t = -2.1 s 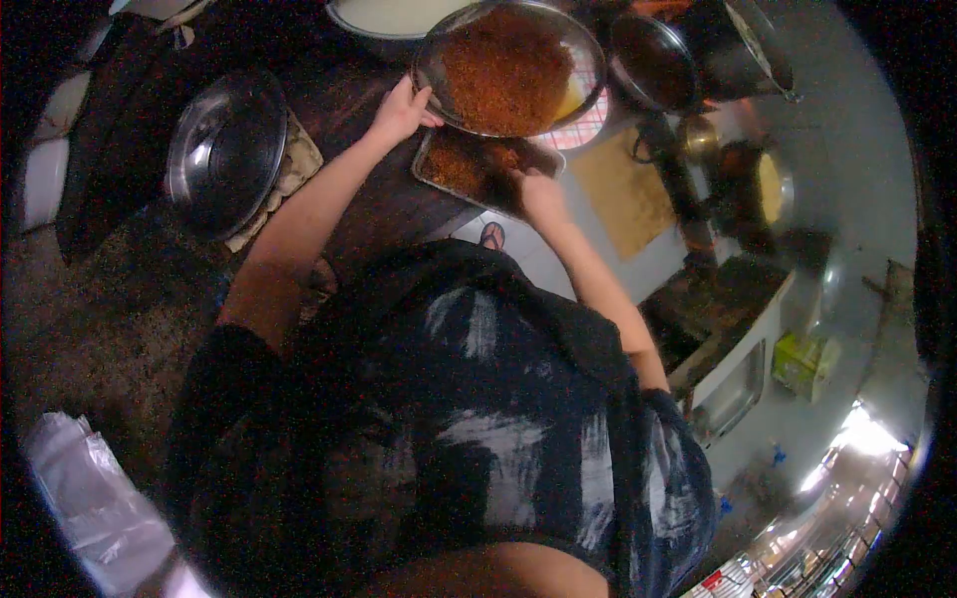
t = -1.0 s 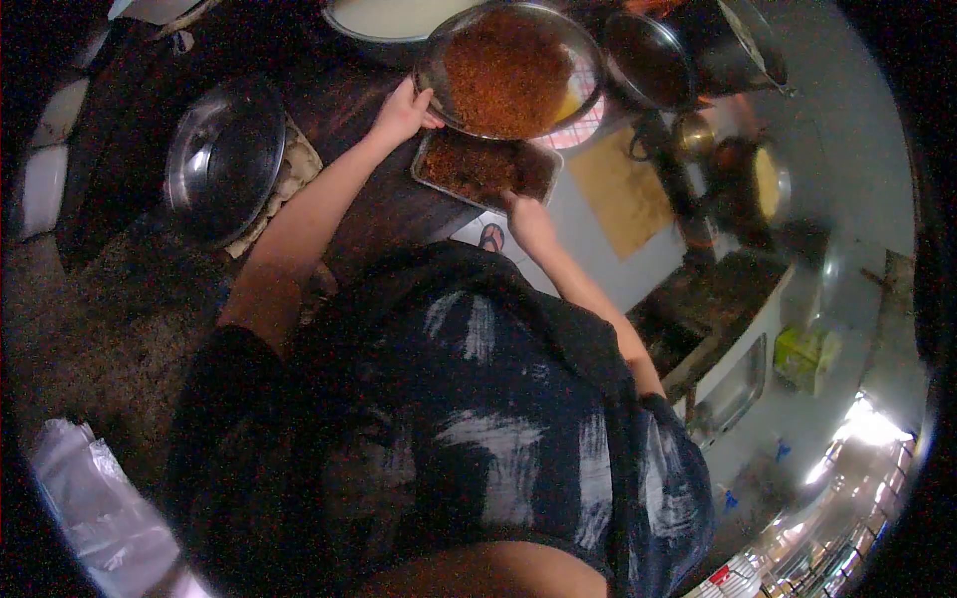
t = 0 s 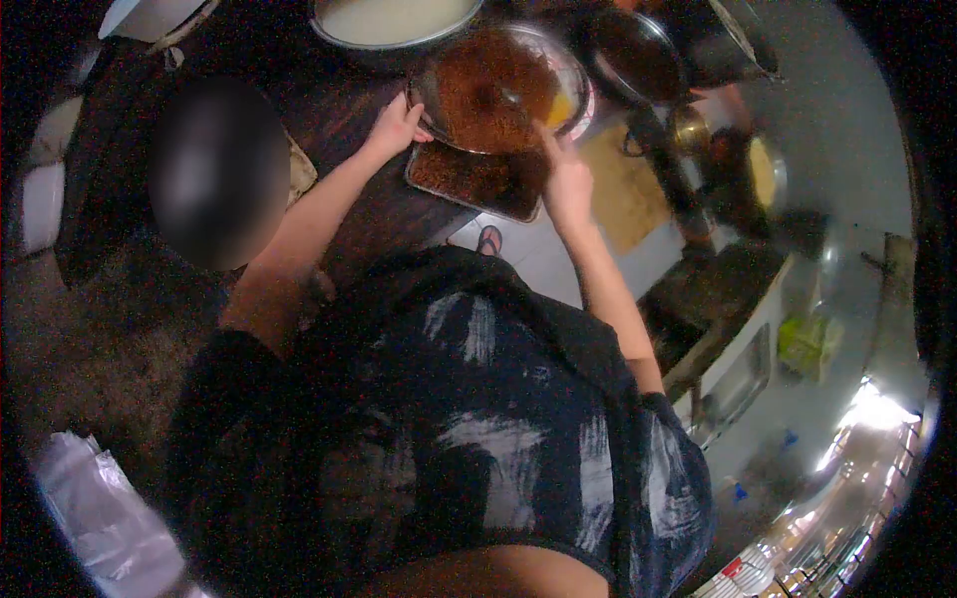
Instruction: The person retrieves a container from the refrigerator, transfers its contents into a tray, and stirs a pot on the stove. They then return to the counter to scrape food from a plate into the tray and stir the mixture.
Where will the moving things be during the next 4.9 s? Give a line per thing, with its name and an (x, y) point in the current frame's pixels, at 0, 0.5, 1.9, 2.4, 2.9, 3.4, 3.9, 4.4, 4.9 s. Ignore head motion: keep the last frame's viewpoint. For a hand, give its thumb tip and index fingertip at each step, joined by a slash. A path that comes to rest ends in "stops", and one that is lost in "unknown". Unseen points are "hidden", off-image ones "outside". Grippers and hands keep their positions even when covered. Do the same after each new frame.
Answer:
round clear glass plate: (496, 90) (499, 114) (510, 71) (516, 65) (515, 64) (517, 68) (519, 72) stops
metal spoon: (525, 112) (499, 143) (517, 163) (506, 159) (477, 152) (499, 187) (518, 178) (536, 197) (484, 192)
left hand: (422, 101)/(420, 95) (424, 120)/(421, 115) (429, 82)/(425, 84) (431, 77)/(429, 77) (433, 77)/(431, 77) (434, 80)/(434, 78) (438, 82)/(436, 80) stops
right hand: (554, 155)/(539, 122) (532, 171)/(514, 144) (536, 184)/(523, 166) (525, 179)/(512, 159) (492, 161)/(485, 152) (514, 201)/(503, 188) (531, 198)/(525, 178) (544, 206)/(541, 189) (500, 218)/(488, 200)

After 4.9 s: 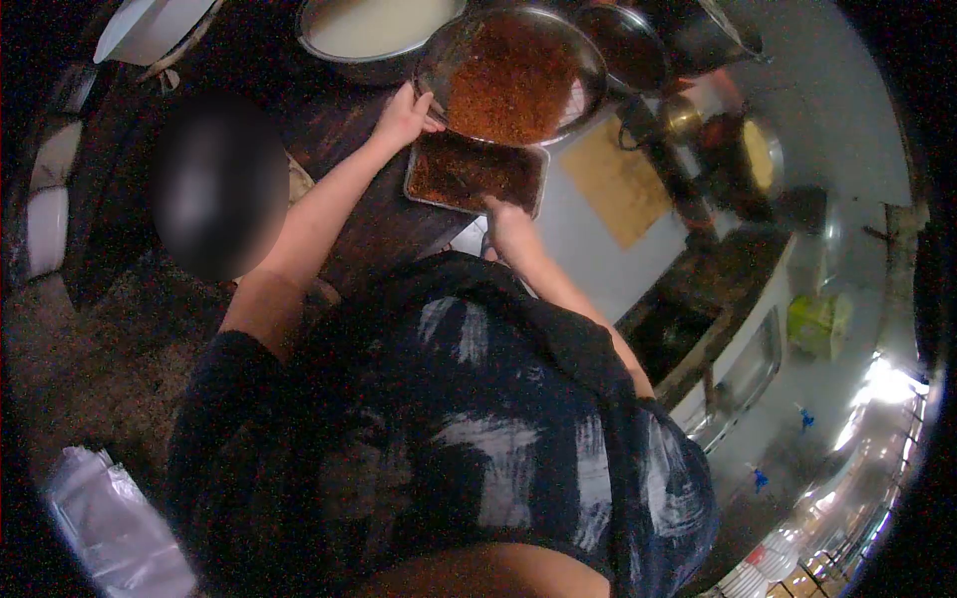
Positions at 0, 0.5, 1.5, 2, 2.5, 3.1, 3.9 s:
round clear glass plate: (510, 76) (494, 86) (479, 118) (486, 91) (504, 71) (516, 71) (515, 72)
metal spoon: (480, 193) (493, 184) (508, 173) (495, 209) (530, 176) (521, 168) (485, 171)
left hand: (431, 90)/(427, 91) (418, 99)/(416, 95) (404, 126)/(396, 111) (408, 106)/(405, 108) (426, 90)/(423, 88) (434, 87)/(431, 86) (434, 87)/(431, 87)
right hand: (498, 218)/(484, 201) (520, 209)/(507, 183) (529, 205)/(517, 174) (515, 224)/(505, 208) (544, 200)/(536, 175) (533, 188)/(523, 171) (503, 184)/(490, 174)

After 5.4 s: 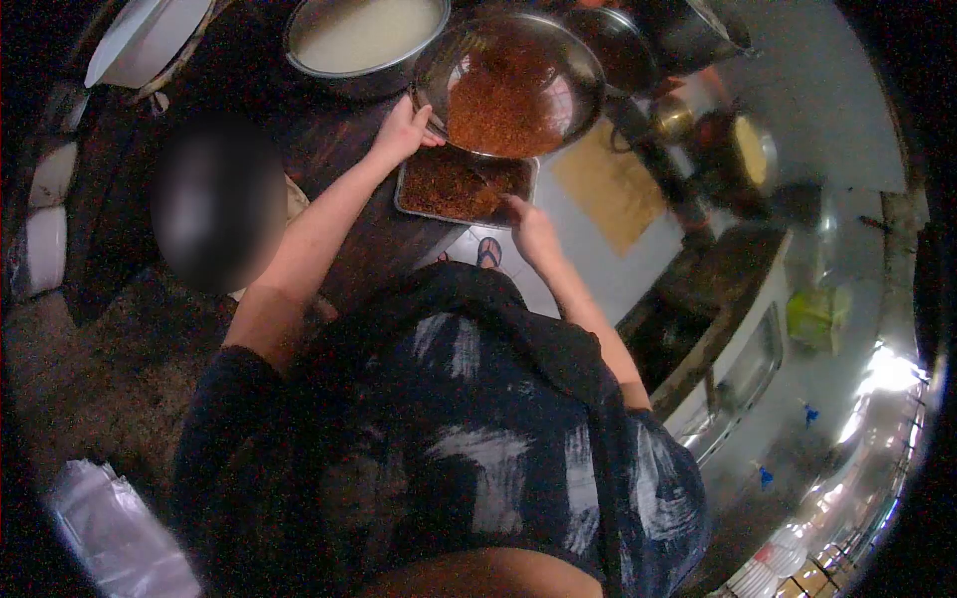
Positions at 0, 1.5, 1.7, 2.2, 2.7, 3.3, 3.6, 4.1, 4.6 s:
round clear glass plate: (508, 85) (507, 86) (509, 86) (504, 88) (496, 99) (477, 120) (475, 128) (474, 117) (476, 95)
metal spoon: (492, 187) (524, 189) (508, 192) (466, 212) (509, 179) (513, 134) (518, 159) (502, 184) (529, 197)
left hand: (430, 102)/(427, 102) (428, 103)/(426, 103) (430, 103)/(428, 102) (427, 105)/(425, 100) (419, 113)/(416, 112) (401, 136)/(400, 134) (401, 143)/(392, 127) (401, 135)/(391, 118) (400, 114)/(398, 116)
right hand: (520, 212)/(510, 196) (540, 203)/(533, 190) (520, 210)/(514, 196) (488, 226)/(482, 219) (538, 204)/(521, 181) (545, 175)/(531, 142) (541, 192)/(530, 164) (527, 216)/(514, 191) (541, 218)/(537, 199)

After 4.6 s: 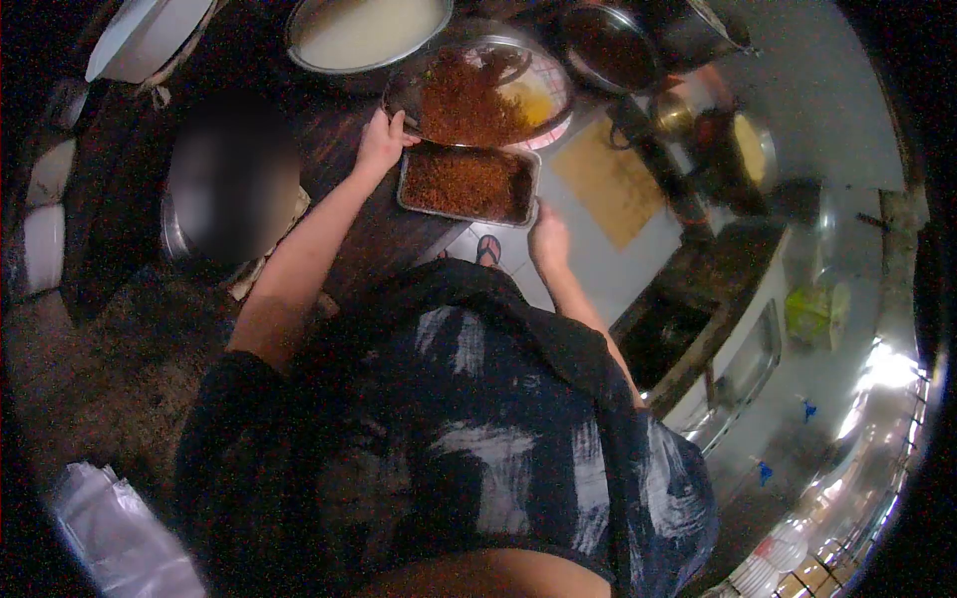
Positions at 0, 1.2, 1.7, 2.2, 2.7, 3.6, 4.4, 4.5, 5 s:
metal spoon: (531, 193) (512, 197) (495, 174) (467, 194) (521, 186) (522, 207) (530, 176) (538, 189) (510, 173)
left hand: (403, 110)/(400, 112) (403, 106)/(404, 106) (409, 104)/(409, 104) (409, 103)/(410, 102) (411, 103)/(411, 103) (411, 108)/(410, 111) (410, 126)/(409, 129) (411, 127)/(409, 130) (405, 137)/(401, 140)
right hand: (543, 214)/(539, 196) (530, 222)/(521, 203) (508, 194)/(503, 177) (492, 216)/(481, 194) (535, 212)/(530, 191) (553, 216)/(539, 208) (550, 184)/(548, 185) (561, 183)/(556, 183) (528, 176)/(531, 175)

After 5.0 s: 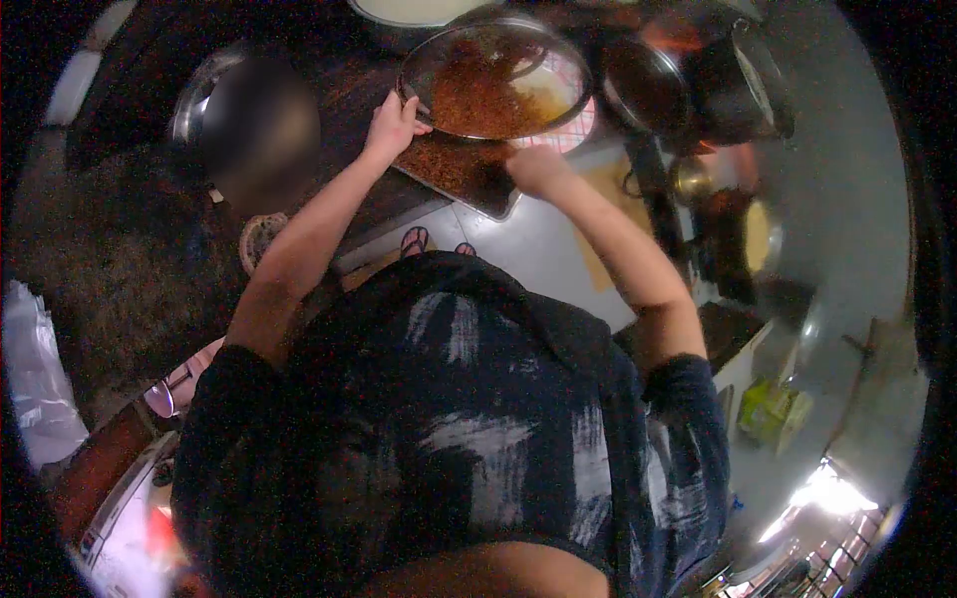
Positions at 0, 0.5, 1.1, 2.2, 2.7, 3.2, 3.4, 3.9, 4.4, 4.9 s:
round clear glass plate: (495, 79) (498, 74) (506, 82) (515, 123) (513, 122) (510, 125) (510, 119) (519, 121) (523, 104) (525, 88)
metal spoon: (504, 161) (490, 155) (523, 139) (549, 131) (561, 152) (535, 159) (542, 160) (542, 169) (522, 190) (504, 207)
left hand: (416, 94)/(412, 98) (417, 91)/(416, 89) (429, 90)/(425, 92) (440, 117)/(433, 96) (430, 120)/(424, 98) (428, 120)/(429, 103) (427, 118)/(426, 101) (436, 117)/(436, 100) (438, 101)/(435, 84) (439, 87)/(431, 70)
right hand: (520, 169)/(524, 171) (506, 155)/(508, 158) (555, 152)/(546, 142) (580, 167)/(564, 131) (570, 181)/(565, 161) (554, 188)/(547, 171) (557, 188)/(552, 169) (554, 196)/(548, 173) (544, 216)/(534, 194) (525, 228)/(515, 212)

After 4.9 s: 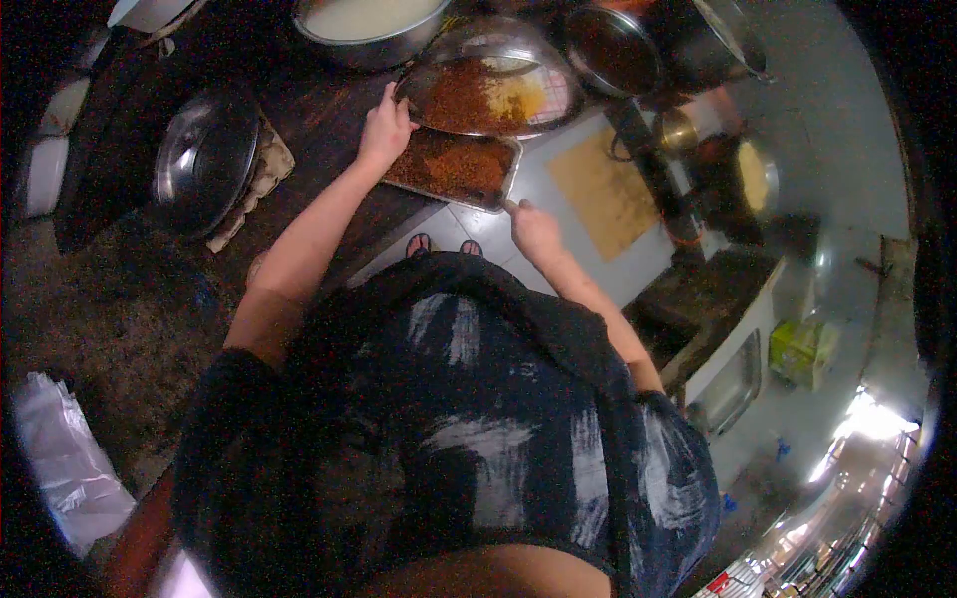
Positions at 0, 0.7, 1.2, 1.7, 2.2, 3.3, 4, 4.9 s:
round clear glass plate: (490, 79) (491, 78) (490, 78) (491, 77) (491, 76) (495, 77) (497, 73) (477, 96)
metal spoon: (496, 199) (505, 184) (512, 174) (512, 161) (506, 179) (489, 162) (512, 160) (496, 108)
right hand: (521, 216)/(508, 202) (516, 198)/(508, 183) (526, 193)/(520, 176) (524, 184)/(523, 174) (512, 187)/(509, 180) (504, 179)/(501, 170) (526, 182)/(519, 172) (523, 136)/(507, 106)

